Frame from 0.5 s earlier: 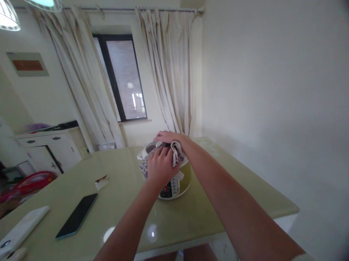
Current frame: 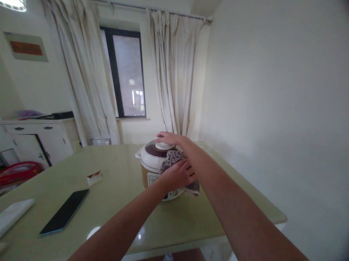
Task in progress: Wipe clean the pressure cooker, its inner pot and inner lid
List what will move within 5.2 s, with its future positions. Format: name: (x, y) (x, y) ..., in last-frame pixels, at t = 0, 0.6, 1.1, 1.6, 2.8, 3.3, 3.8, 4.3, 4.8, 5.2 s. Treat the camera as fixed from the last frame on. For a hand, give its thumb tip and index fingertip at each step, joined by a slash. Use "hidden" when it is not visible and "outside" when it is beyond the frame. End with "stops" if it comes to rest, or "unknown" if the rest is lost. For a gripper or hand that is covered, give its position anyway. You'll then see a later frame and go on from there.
grey patterned cleaning cloth: (179, 167) (159, 151) (152, 163) (180, 145) (176, 168) (175, 174) (175, 180) (185, 152) (179, 191) (166, 161)
left hand: (190, 176)/(195, 175) (159, 155)/(160, 147) (164, 143)/(168, 143) (165, 137)/(168, 138) (165, 141)/(168, 138) (165, 141)/(168, 138) (165, 140)/(168, 138) (164, 140)/(168, 138) (163, 139)/(168, 139) (150, 133)/(160, 136)
right hand: (155, 142)/(156, 138) (164, 127)/(158, 130) (154, 170)/(155, 147) (183, 144)/(183, 135) (178, 169)/(181, 157) unknown

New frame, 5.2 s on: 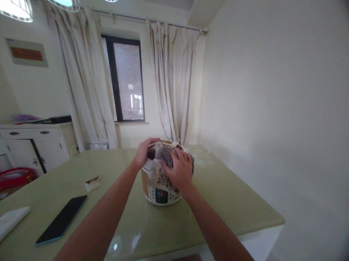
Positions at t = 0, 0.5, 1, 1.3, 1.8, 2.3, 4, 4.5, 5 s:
grey patterned cleaning cloth: (166, 165) (172, 188) (156, 182) (159, 177) (164, 162) (151, 162) (138, 160) (134, 163) (139, 192)
left hand: (150, 137)/(160, 140) (142, 164)/(134, 155) (139, 187)/(134, 178) (160, 199)/(149, 194) (164, 167)/(158, 151) (147, 157)/(151, 143) (142, 152)/(140, 148) (140, 156)/(138, 150) (141, 185)/(140, 177)
right hand: (163, 163)/(167, 151) (170, 192)/(171, 178) (145, 194)/(149, 180) (150, 177)/(154, 165) (155, 140)/(151, 143) (154, 141)/(155, 143) (150, 140)/(155, 144) stops

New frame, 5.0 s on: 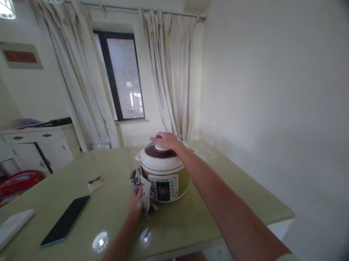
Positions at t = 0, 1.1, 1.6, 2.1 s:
grey patterned cleaning cloth: (142, 189) (167, 170) (157, 171) (138, 158)
left hand: (142, 182)/(142, 175) (171, 174)/(178, 163) (156, 171)/(161, 161) (145, 148)/(144, 147)

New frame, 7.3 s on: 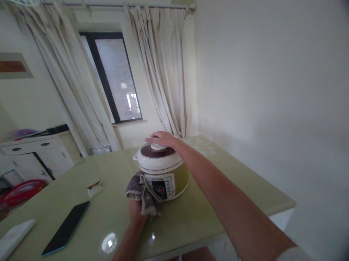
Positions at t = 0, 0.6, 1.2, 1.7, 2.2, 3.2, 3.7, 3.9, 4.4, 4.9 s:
grey patterned cleaning cloth: hidden (173, 189) (157, 186) (131, 158) (144, 152) (160, 192) (167, 190) (170, 190) (176, 188) (160, 207)

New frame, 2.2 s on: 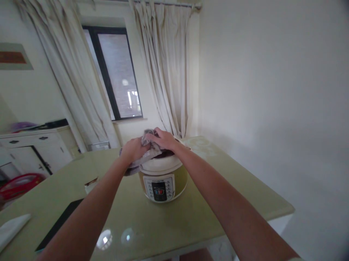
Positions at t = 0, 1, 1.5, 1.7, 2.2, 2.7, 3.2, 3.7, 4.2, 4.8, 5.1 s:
grey patterned cleaning cloth: (144, 151) (159, 193) (166, 191) (169, 190) (175, 189) (158, 207) (158, 193) (163, 200) (164, 202) (157, 198) (160, 190)
left hand: (149, 144)/(145, 144) (158, 192)/(165, 188) unknown
right hand: (145, 134)/(152, 135) (145, 142)/(149, 138) stops

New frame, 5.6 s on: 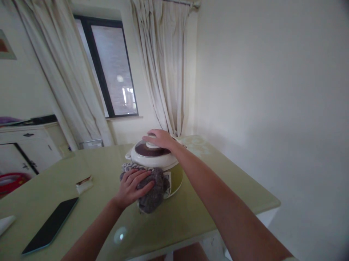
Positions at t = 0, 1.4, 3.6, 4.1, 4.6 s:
grey patterned cleaning cloth: (148, 186) (159, 206) hidden (151, 193) (141, 193)
left hand: (146, 183)/(152, 185) (165, 205)/(172, 205) unknown

